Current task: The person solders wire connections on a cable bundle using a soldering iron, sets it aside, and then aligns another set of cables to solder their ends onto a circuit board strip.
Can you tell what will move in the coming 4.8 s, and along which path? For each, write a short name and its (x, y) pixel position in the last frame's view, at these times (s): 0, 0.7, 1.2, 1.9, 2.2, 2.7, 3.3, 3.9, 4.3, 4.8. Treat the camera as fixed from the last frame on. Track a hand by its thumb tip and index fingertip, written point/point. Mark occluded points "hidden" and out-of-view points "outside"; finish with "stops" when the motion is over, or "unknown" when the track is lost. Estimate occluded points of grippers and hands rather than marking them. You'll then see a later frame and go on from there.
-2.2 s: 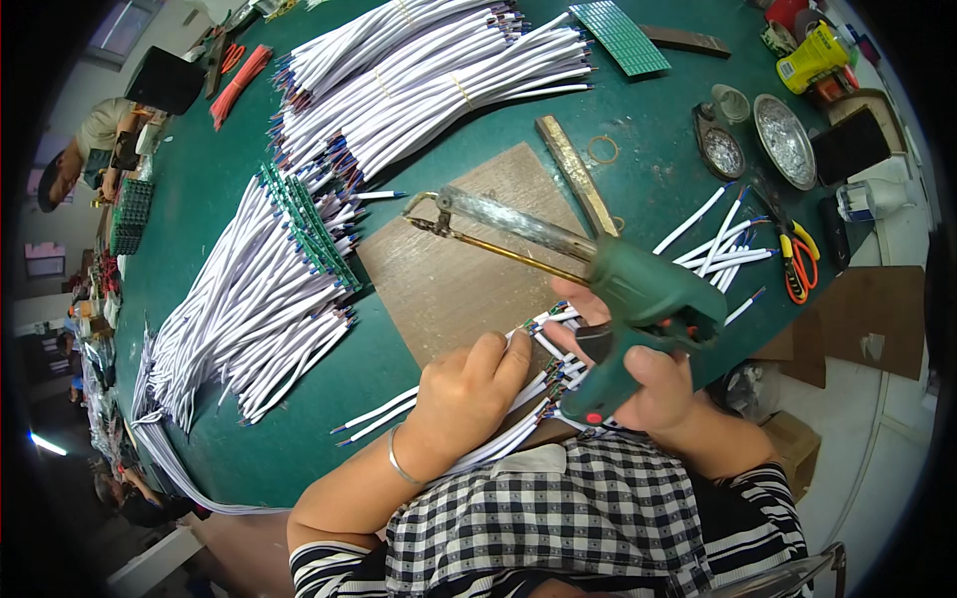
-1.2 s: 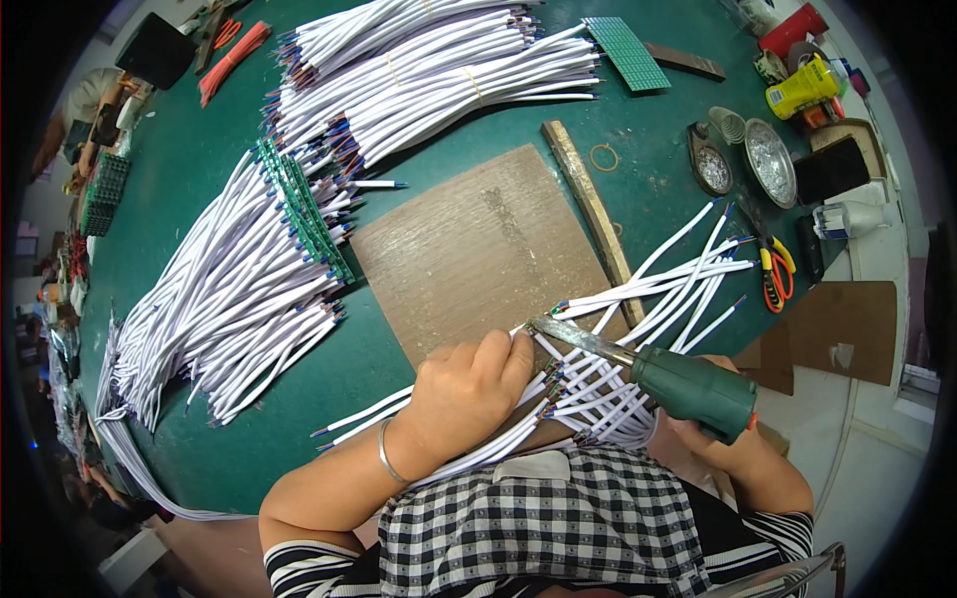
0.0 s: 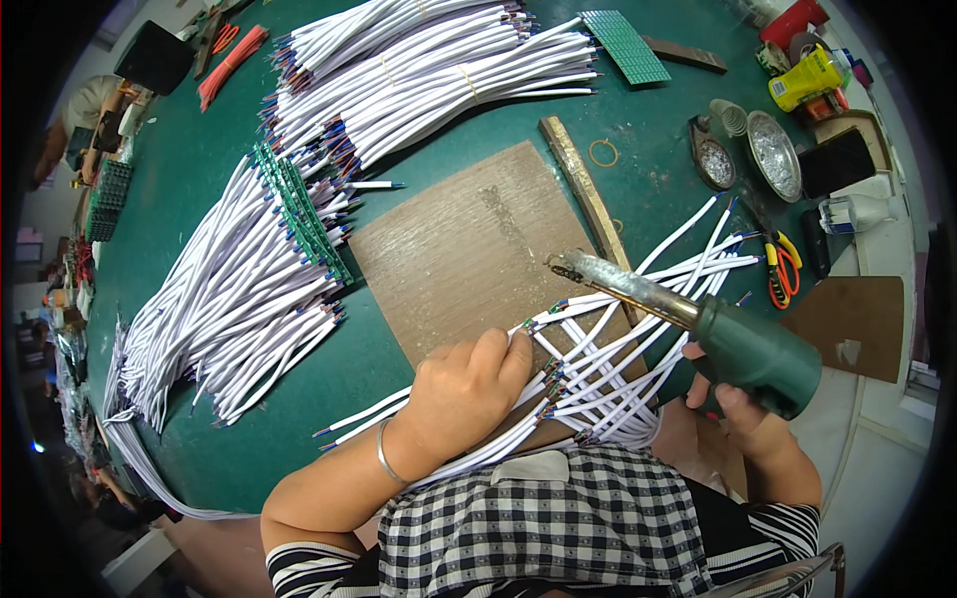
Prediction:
green soldering gun: (733, 344) (725, 327) (692, 286) (655, 288) (636, 296) (701, 362) (673, 407) (670, 407) (669, 406) (717, 374)
white cable with small circuit board: hidden hidden (558, 323) (547, 335) (535, 341) stops
left hand: (513, 364)/(518, 339) (510, 364)/(525, 350) (534, 354)/(541, 333) (530, 342)/(535, 341) (520, 356)/(523, 341) (507, 364)/(517, 350) stops
right hand: (698, 402)/(695, 355) (713, 375)/(699, 310) (690, 338)/(646, 285) (653, 349)/(605, 290) (635, 350)/(577, 310) (675, 413)/(639, 364) (655, 436)/(654, 406) (651, 440)/(659, 402) (656, 440)/(661, 402) (695, 415)/(689, 364)

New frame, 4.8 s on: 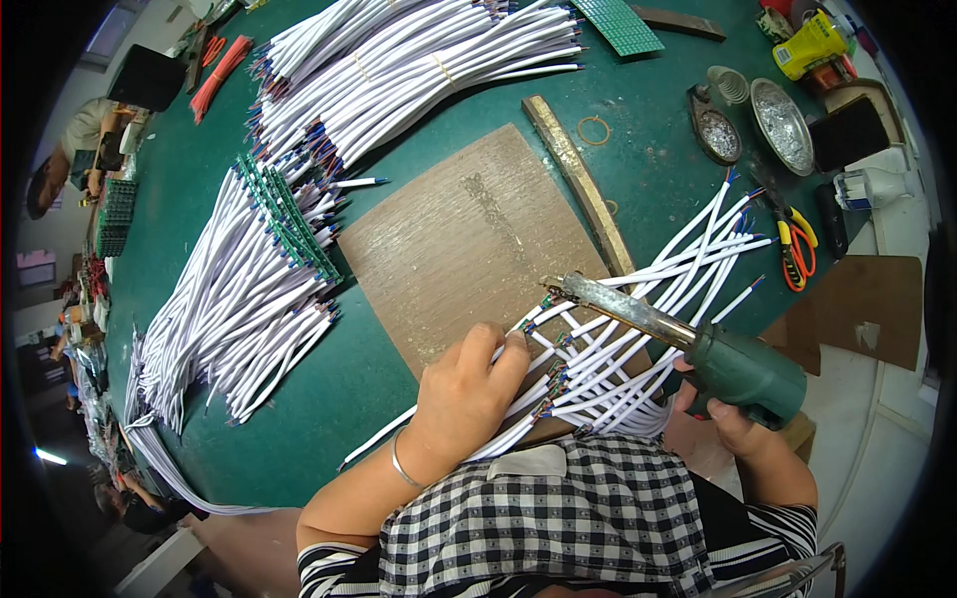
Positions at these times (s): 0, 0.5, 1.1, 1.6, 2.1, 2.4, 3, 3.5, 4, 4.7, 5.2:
green soldering gun: (725, 365) (711, 373) (691, 371) (688, 371) (698, 367) (688, 368) (701, 361) (733, 296) (679, 251) (602, 246) (601, 238)
white cable with small circuit board: (528, 327) (528, 326) (527, 328) (527, 328) (528, 327) (528, 326) (532, 323) (558, 346) hidden hidden hidden
white cable with small circuit board: (549, 300) (549, 300) (549, 300) (549, 300) (549, 300) (549, 300) (549, 300) (549, 300) (546, 302) (507, 300) (505, 293)
left hand: (508, 362)/(515, 344) (509, 345)/(509, 341) stops
right hand: (701, 409)/(696, 353) (697, 415)/(688, 379) (681, 409)/(676, 374) (680, 409)/(676, 372) (691, 407)/(685, 373) (684, 405)/(679, 373) (690, 403)/(687, 366) (724, 346)/(694, 287) (686, 300)/(617, 259) (605, 293)/(545, 250) (596, 302)/(555, 217)

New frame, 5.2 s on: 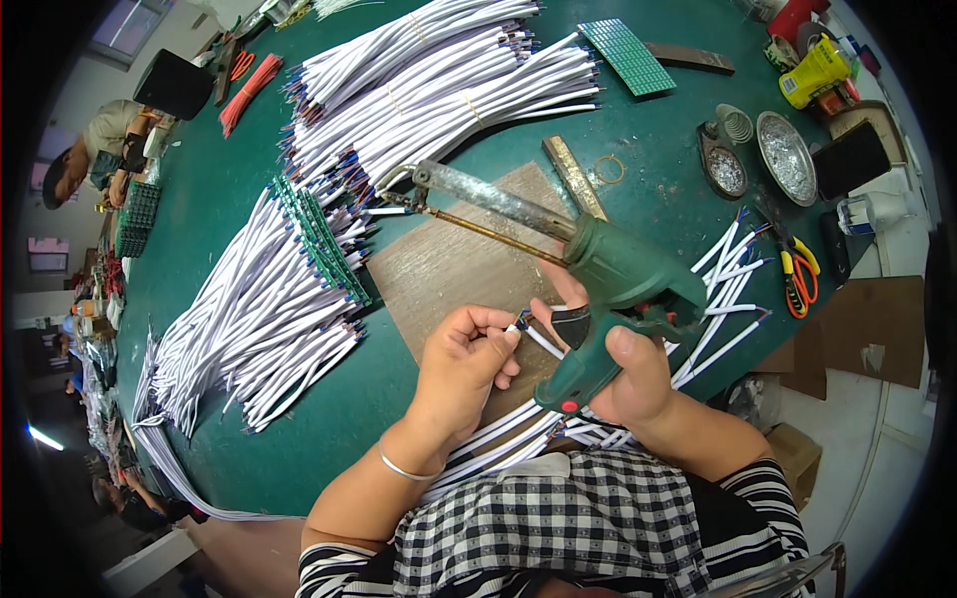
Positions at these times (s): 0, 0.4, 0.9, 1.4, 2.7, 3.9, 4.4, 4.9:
green soldering gun: (613, 272) (599, 282) (578, 297) (581, 293) (600, 286) (660, 409) (673, 410) (693, 387)
white cable with small circuit board: (523, 320) (513, 329) (510, 334) stops
left hand: (514, 332)/(512, 320) (494, 357)/(504, 343) (494, 357)/(495, 342) (489, 371)/(498, 354) (492, 364)/(492, 356) (497, 356)/(491, 359) stops
right hand: (607, 331)/(572, 252) (590, 340)/(564, 260) (569, 359)/(547, 276) (572, 357)/(546, 285) (598, 346)/(567, 273) (640, 439)/(643, 405) (642, 443)/(650, 399) (654, 429)/(651, 399)

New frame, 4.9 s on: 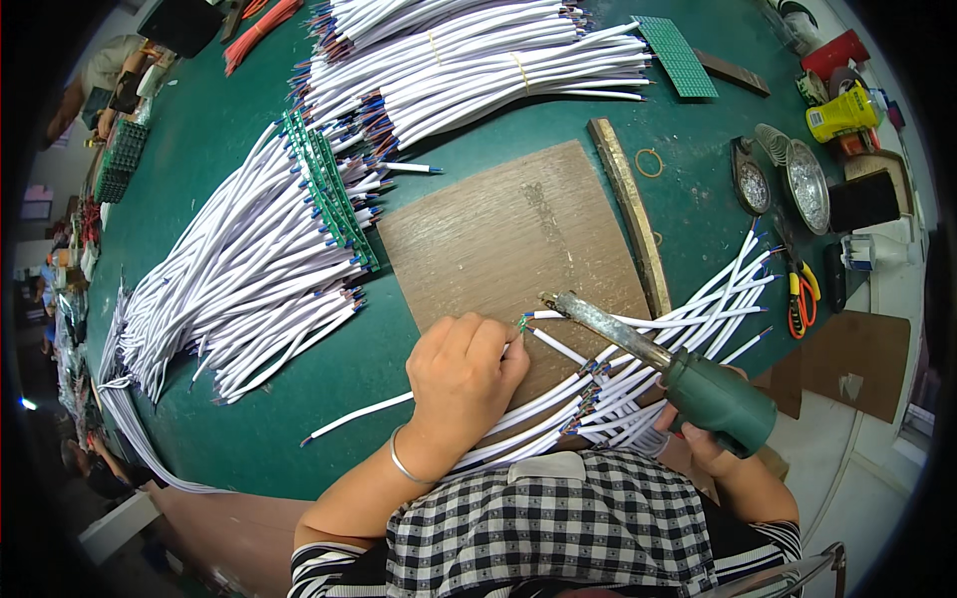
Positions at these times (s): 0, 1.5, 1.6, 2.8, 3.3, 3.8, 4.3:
green soldering gun: (703, 392) (876, 339) (868, 307) (834, 298) stops
bundle of white cables joined by small circuit boards: (589, 392) (583, 372) (582, 373) (584, 358) (572, 402) (733, 337) hidden
left hand: (508, 340)/(504, 344) (569, 441)/(577, 364) (568, 441)/(576, 363) (559, 400)/(556, 340) (587, 446)/(589, 437) (603, 516)/(605, 335) unknown
right hand: (661, 430)/(661, 400) (872, 289)/(847, 265) (865, 262)/(839, 239) (622, 344)/(599, 319) (669, 443)/(708, 410) (815, 339)/(788, 332) unknown

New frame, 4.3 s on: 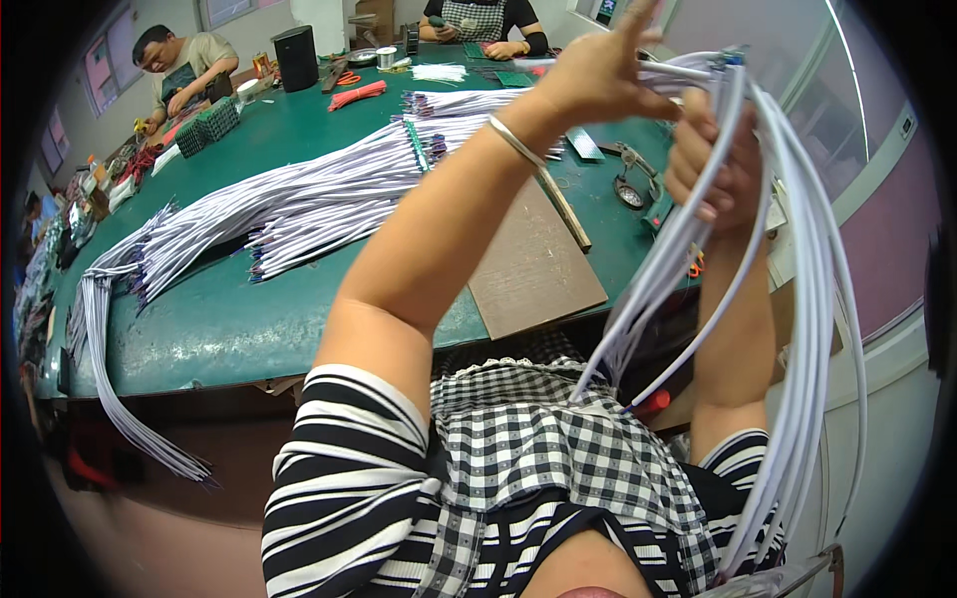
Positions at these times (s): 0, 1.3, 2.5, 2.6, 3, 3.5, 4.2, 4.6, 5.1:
green soldering gun: (653, 187) (653, 187) (653, 187) (653, 187) (653, 187) (743, 196) (807, 238) (757, 228) (649, 215)
bundle of white cables joined by small circuit boards: (725, 105) (685, 213) (597, 247) (599, 250) (604, 234) (611, 227) (607, 274) (591, 269) (582, 257)
white cable with small circuit board: hidden hidden hidden hidden hidden hidden (554, 313) (549, 299) (557, 293)
left hand: (672, 129)/(674, 33) (606, 228)/(595, 203) (520, 295)/(533, 266) (522, 302)/(536, 266) (574, 316)/(575, 270) (570, 286)/(566, 272) (555, 323)/(542, 314) (548, 308)/(536, 301) (539, 309)/(536, 304)
right hand: (746, 102)/(713, 130) (704, 378)/(724, 338) (654, 282)/(659, 264) (698, 254)/(700, 253) (697, 245)/(687, 253) (749, 229)/(734, 223) (819, 255)/(820, 251) unknown

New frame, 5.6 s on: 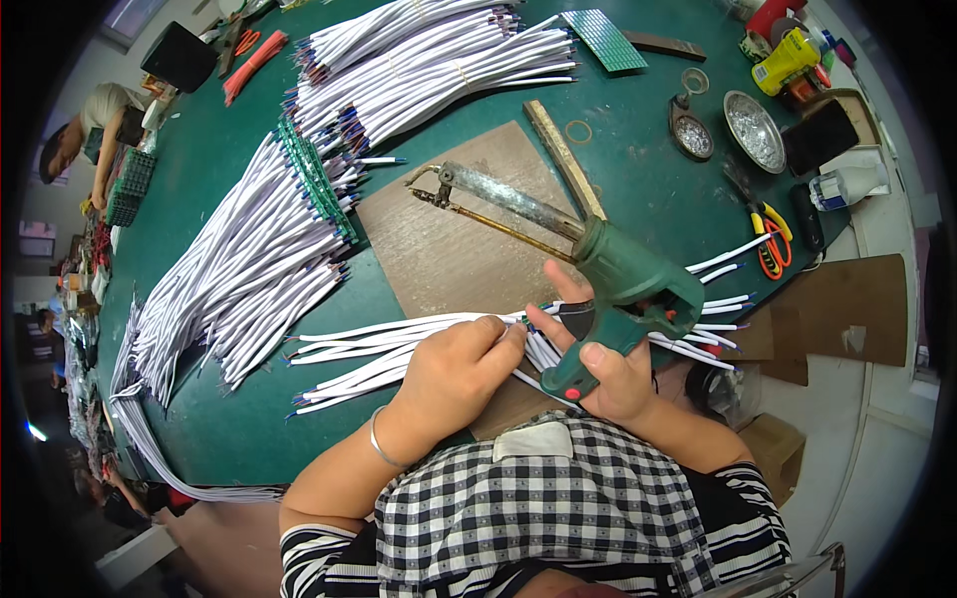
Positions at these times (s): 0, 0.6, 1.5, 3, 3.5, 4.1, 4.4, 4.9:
green soldering gun: (621, 274) (681, 421) (662, 420) (695, 366) (640, 319) (635, 316) (631, 316) (681, 412)
white cable with small circuit board: (525, 324) (530, 322) (531, 322) (552, 388) stops
left hand: (507, 352)/(519, 334) (504, 354)/(513, 337) (499, 362)/(516, 329) (515, 382)/(514, 364) (506, 341)/(502, 327) (505, 345)/(507, 331) (491, 360)/(513, 332) (485, 358)/(510, 328)
right hand: (576, 353)/(582, 256) (642, 432)/(638, 410) (625, 436)/(636, 402) (632, 407)/(617, 359) (612, 378)/(591, 276) (600, 370)/(565, 316) (593, 370)/(562, 313) (651, 412)/(639, 403)

